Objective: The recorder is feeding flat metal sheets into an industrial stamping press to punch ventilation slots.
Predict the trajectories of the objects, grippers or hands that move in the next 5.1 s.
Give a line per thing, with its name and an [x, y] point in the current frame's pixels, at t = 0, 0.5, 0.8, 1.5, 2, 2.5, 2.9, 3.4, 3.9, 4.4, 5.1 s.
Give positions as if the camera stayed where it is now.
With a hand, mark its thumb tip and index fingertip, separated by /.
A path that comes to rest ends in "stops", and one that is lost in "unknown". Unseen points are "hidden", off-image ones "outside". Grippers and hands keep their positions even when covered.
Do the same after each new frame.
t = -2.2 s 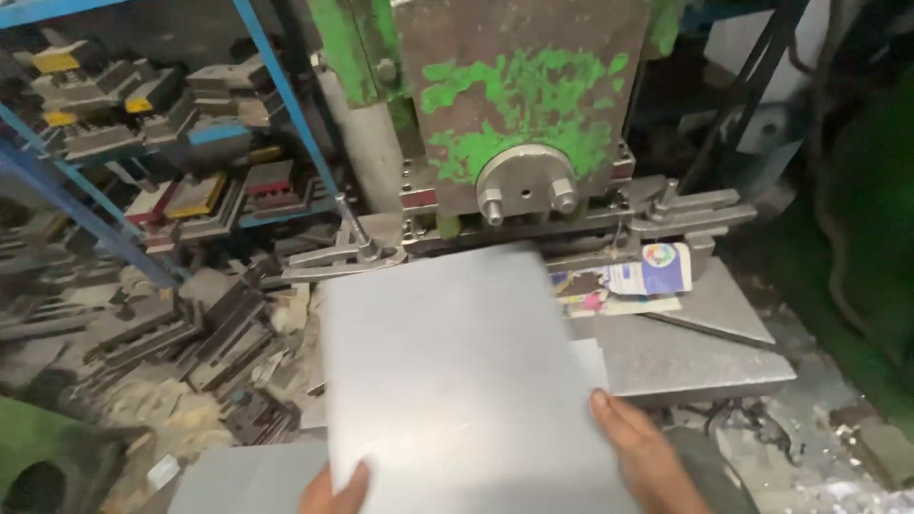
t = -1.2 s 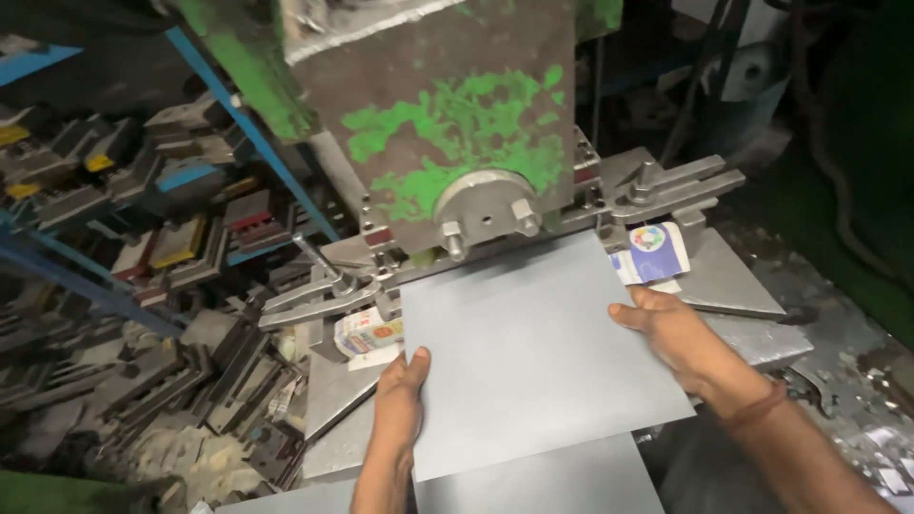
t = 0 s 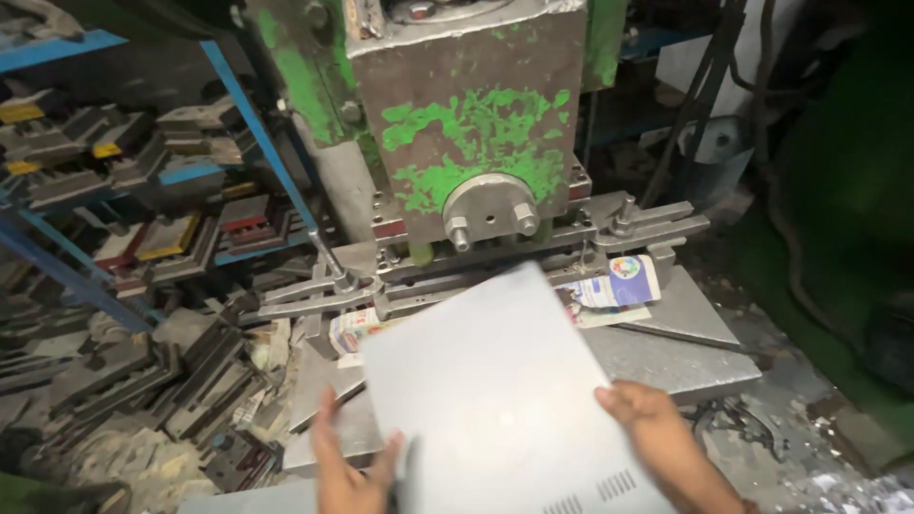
grey metal sheet: [507, 421] [514, 362] [522, 362] [523, 358] [502, 509] stops
grey metal sheet: [250, 500] [250, 500] [250, 500] [250, 500] outside outside outside outside outside [538, 383] [548, 351]
left hand: [399, 444]/[329, 396] [419, 381]/[431, 367] [426, 382]/[435, 368] outside outside outside outside outside outside [426, 438]/[440, 415] [415, 369]/[426, 354]
right hand: [603, 393]/[591, 409] [600, 316]/[590, 327] [604, 319]/[592, 323] [617, 340]/[606, 343] [647, 458]/[645, 433] outside outside outside outside [659, 416]/[652, 422] [632, 334]/[627, 336]

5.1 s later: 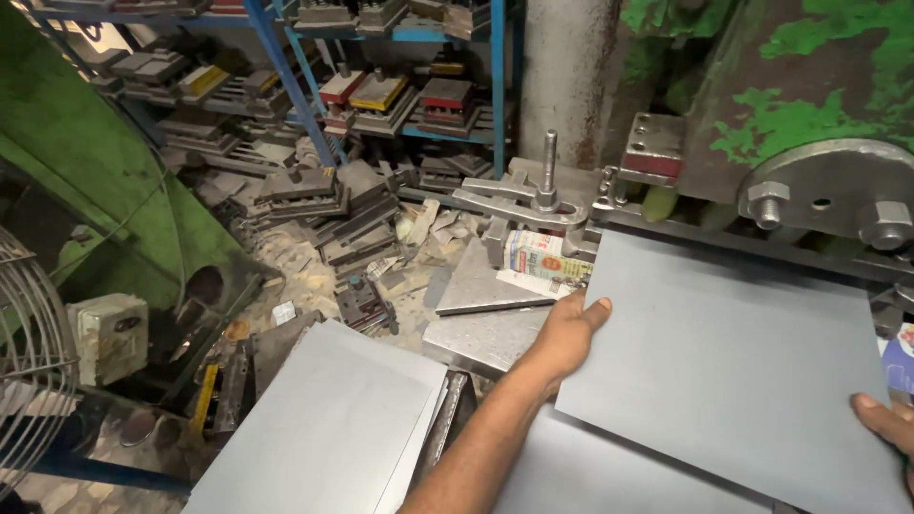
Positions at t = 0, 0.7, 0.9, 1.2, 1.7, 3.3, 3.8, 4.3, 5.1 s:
grey metal sheet: [735, 364] [727, 353] [733, 355] [639, 398] [642, 425] [715, 362] [679, 448] outside outside
grey metal sheet: [321, 435] [321, 435] [321, 435] [321, 435] [321, 435] [321, 435] [298, 490] outside [777, 383]
left hand: [603, 306]/[612, 297] [607, 294]/[617, 304] [605, 297]/[608, 286] [539, 356]/[548, 343] [542, 314]/[543, 262] [596, 309]/[607, 318] [262, 490]/[223, 481] outside [613, 321]/[617, 305]

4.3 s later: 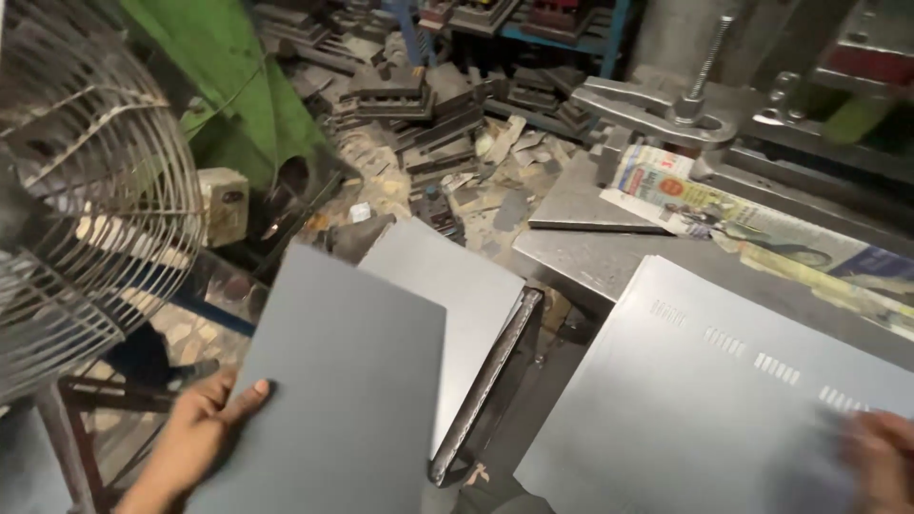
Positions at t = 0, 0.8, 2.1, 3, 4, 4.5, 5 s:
grey metal sheet: [328, 400] outside outside outside outside [820, 397] [770, 442]
grey metal sheet: [450, 293] [450, 293] [450, 293] [450, 293] [450, 293] [394, 295] [354, 296]
left hand: [263, 393]/[269, 398] [743, 260]/[745, 245] [739, 272]/[746, 245] [712, 322]/[705, 295] [731, 244]/[728, 225] unknown
right hand: [841, 440]/[843, 416] outside outside outside outside outside [809, 418]/[787, 410]

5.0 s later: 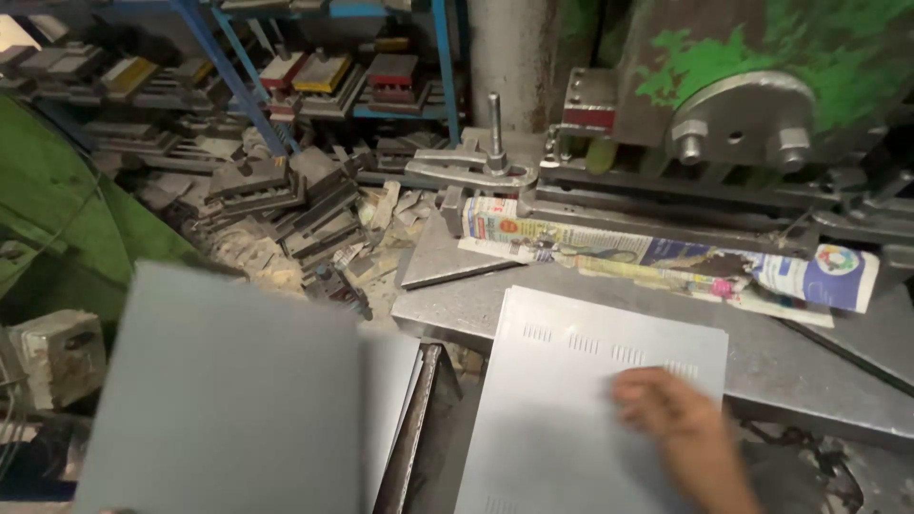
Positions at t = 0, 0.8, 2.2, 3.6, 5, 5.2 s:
grey metal sheet: [228, 414] [688, 288] [531, 381] [672, 308] [670, 308] [595, 357]
left hand: [136, 467]/[114, 472] [557, 256]/[569, 254] [546, 476]/[561, 400] [560, 275]/[567, 259] [558, 288]/[553, 263] [497, 327]/[506, 311]
right hand: [630, 393]/[619, 392] [789, 283]/[779, 294] unknown

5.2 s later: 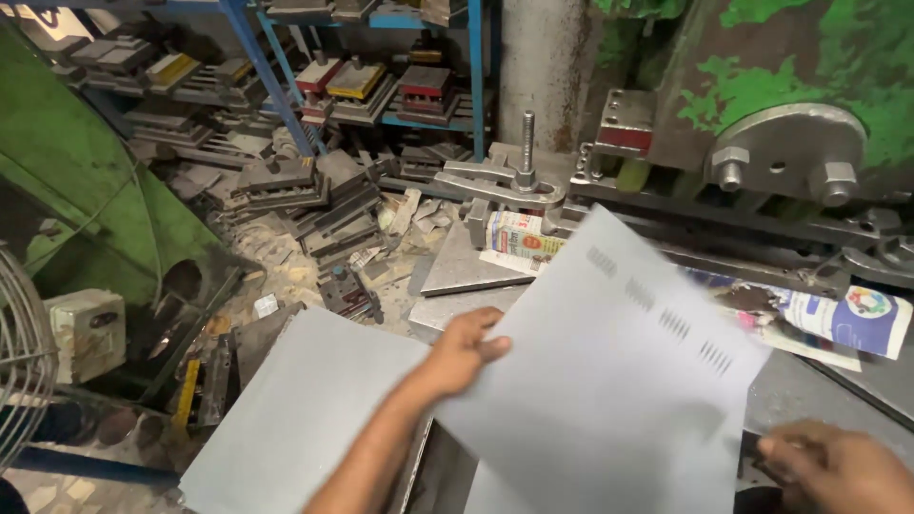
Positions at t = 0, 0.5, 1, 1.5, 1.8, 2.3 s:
grey metal sheet: [607, 385] [553, 404] [693, 346] [699, 335] [703, 337] [698, 342]
left hand: [510, 344]/[520, 329] [550, 302]/[563, 287] [567, 330]/[579, 325] [577, 310]/[589, 297] [579, 311]/[589, 296] [504, 303]/[522, 287]
right hand: [761, 441]/[776, 449] [664, 413]/[649, 409] [837, 362]/[818, 374] [818, 324]/[804, 320] [821, 319]/[832, 321] [822, 340]/[812, 326]

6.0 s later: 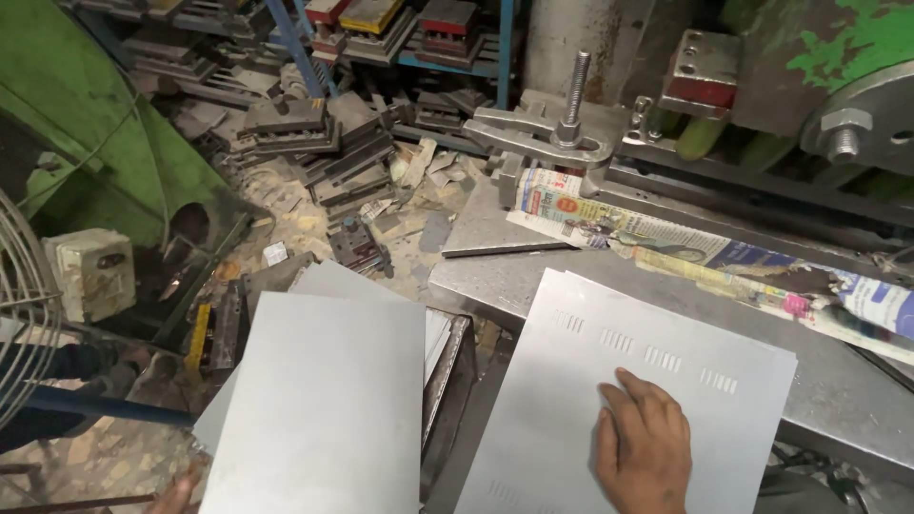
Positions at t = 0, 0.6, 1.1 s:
grey metal sheet: hidden [282, 348] [601, 358]
right hand: [604, 418]/[605, 389] [588, 418]/[588, 396] [734, 416]/[713, 387]

